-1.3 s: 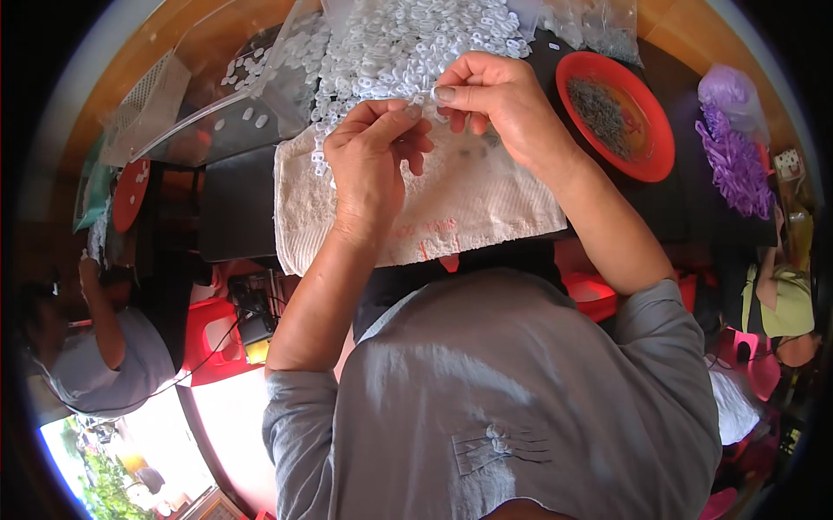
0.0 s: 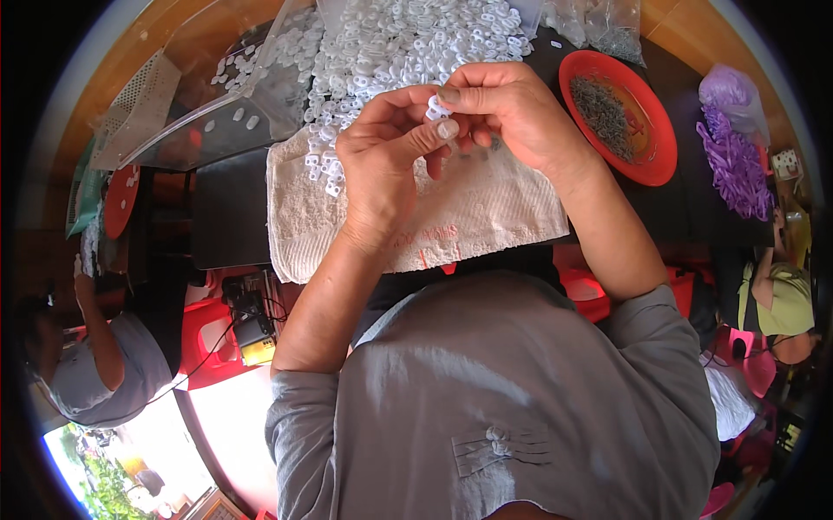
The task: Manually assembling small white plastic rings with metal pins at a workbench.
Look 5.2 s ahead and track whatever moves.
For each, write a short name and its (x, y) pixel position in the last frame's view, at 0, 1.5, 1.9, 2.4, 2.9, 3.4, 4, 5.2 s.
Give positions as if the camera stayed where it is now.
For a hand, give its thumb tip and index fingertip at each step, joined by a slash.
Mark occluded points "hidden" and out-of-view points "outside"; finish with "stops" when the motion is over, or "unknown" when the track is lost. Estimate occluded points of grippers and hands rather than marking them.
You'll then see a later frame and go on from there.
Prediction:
left hand: (446, 118)/(434, 98) (167, 26)/(152, 25) (453, 141)/(453, 131) (451, 145)/(451, 138) (433, 115)/(434, 120) (438, 123)/(433, 126) (415, 119)/(422, 128) (408, 114)/(414, 121)
right hand: (445, 90)/(443, 108) (457, 75)/(467, 85) (474, 66)/(478, 69) (468, 77)/(475, 80) (454, 112)/(454, 118) (445, 115)/(446, 117) (453, 120)/(451, 115) (442, 125)/(437, 115)

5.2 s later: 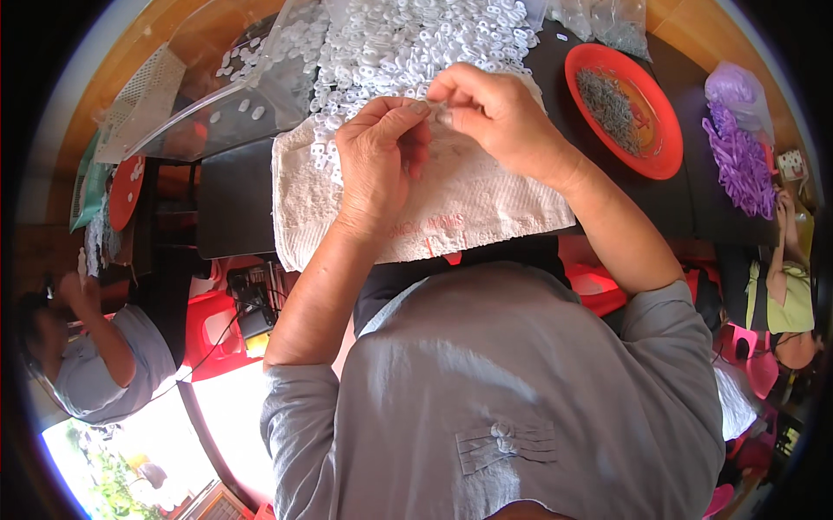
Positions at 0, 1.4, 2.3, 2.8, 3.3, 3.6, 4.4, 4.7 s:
left hand: (415, 103)/(421, 110) (450, 119)/(448, 109) (429, 102)/(434, 99) (422, 102)/(425, 99) (429, 107)/(429, 100) (431, 113)/(429, 105) (425, 105)/(426, 103) (431, 108)/(432, 109)
right hand: (449, 114)/(444, 104) (476, 78)/(470, 77) (449, 99)/(446, 96) (453, 94)/(450, 94) (459, 106)/(456, 103) (454, 103)/(452, 103) (459, 99)/(452, 96) (461, 106)/(453, 102)

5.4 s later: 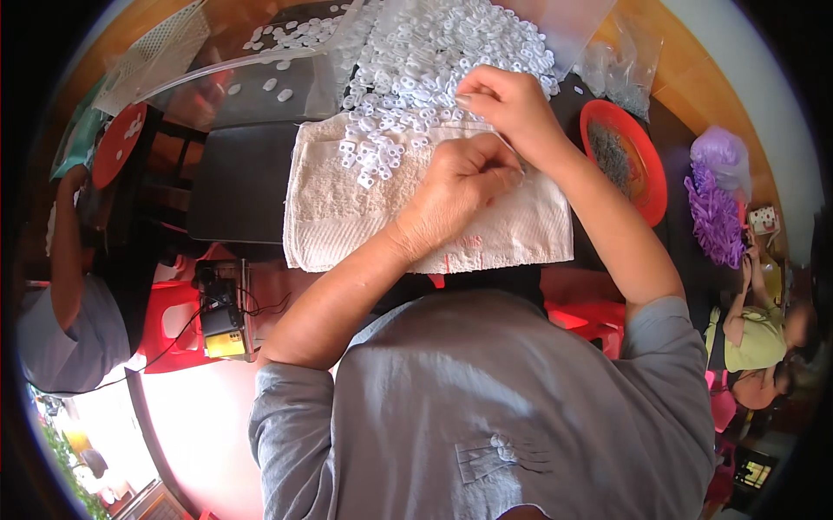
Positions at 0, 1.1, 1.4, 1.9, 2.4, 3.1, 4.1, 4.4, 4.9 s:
small white plastic ring: hidden (475, 135) (477, 128) (480, 117) (489, 117) (481, 122) (484, 123) (477, 132) (480, 122)
left hand: (512, 179)/(513, 177) (424, 110)/(429, 114) (431, 109)/(434, 116) (454, 121)/(457, 124) (457, 122)/(458, 127) (461, 127)/(462, 129) (468, 126)/(468, 132) (462, 128)/(463, 134) (462, 120)/(462, 128)
right hand: (465, 101)/(463, 99) (510, 111)/(503, 106) (480, 132)/(485, 129) (489, 117)/(478, 123) (496, 117)/(486, 124) (493, 127)/(487, 128) (489, 121)/(485, 131) (479, 128)/(478, 138) (483, 118)/(478, 129)

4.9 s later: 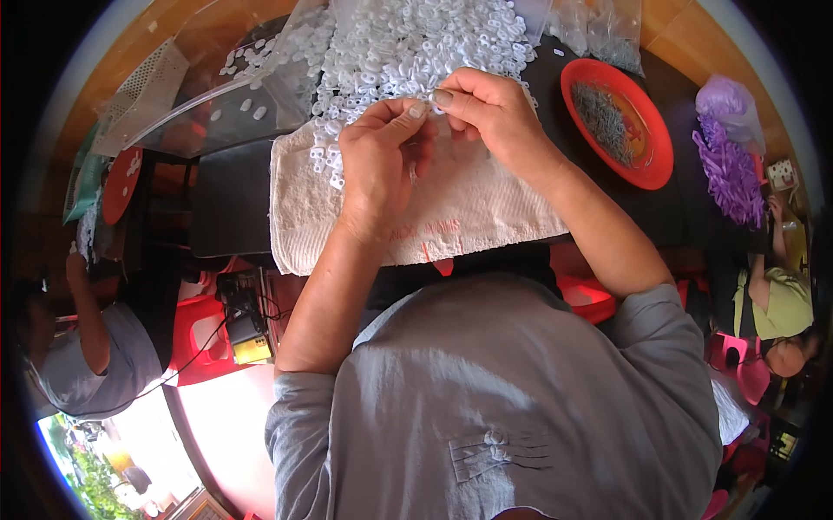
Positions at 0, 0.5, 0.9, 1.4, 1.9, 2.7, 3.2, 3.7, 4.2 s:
small white plastic ring: (433, 103) (424, 102) hidden hidden hidden (449, 114) (430, 109) hidden hidden
left hand: (418, 104)/(421, 112) (414, 106)/(421, 114) (386, 99)/(397, 105) (385, 103)/(395, 111) (398, 102)/(403, 106) (454, 129)/(439, 105) (437, 120)/(419, 107) (243, 20)/(225, 3) (420, 148)/(422, 141)
right hand: (439, 97)/(439, 109) (434, 101)/(436, 114) (446, 122)/(454, 116) (456, 142)/(448, 131) (444, 126)/(447, 123) (453, 103)/(464, 123) (452, 100)/(451, 109) outside (597, 519)/outside

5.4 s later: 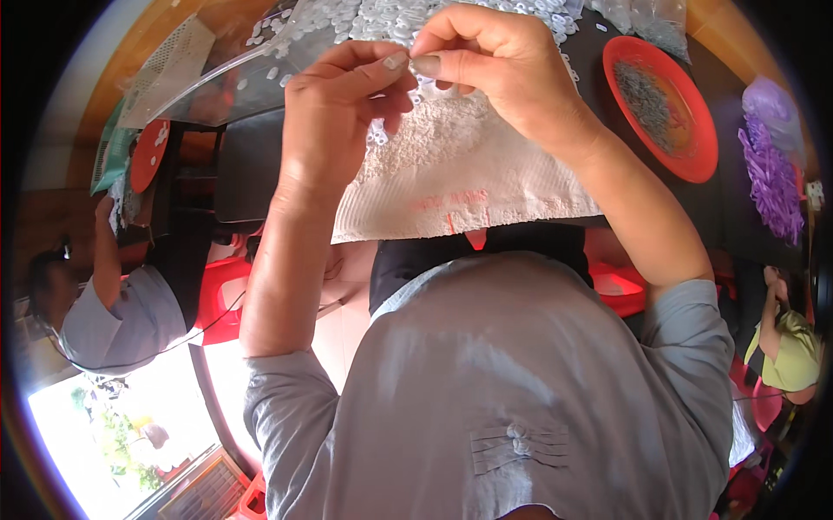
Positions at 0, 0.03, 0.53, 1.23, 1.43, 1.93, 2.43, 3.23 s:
small white plastic ring: hidden hidden hidden (456, 86) (458, 85) (450, 78) (445, 69) (445, 72)
thin metal pin: (410, 57) (413, 57) (450, 73) stops
left hand: (388, 65)/(395, 62) (391, 70)/(396, 70) (412, 106)/(409, 96) (458, 96)/(454, 79) (463, 95)/(455, 79) (447, 84)/(443, 76) (439, 74)/(441, 69) (443, 78)/(441, 73)
right hand: (422, 67)/(413, 62) (427, 65)/(418, 61) (461, 78)/(458, 77) (465, 68)/(458, 68) (466, 66)/(459, 65) (461, 68)/(459, 69) (467, 66)/(468, 65) (474, 72)/(471, 65)

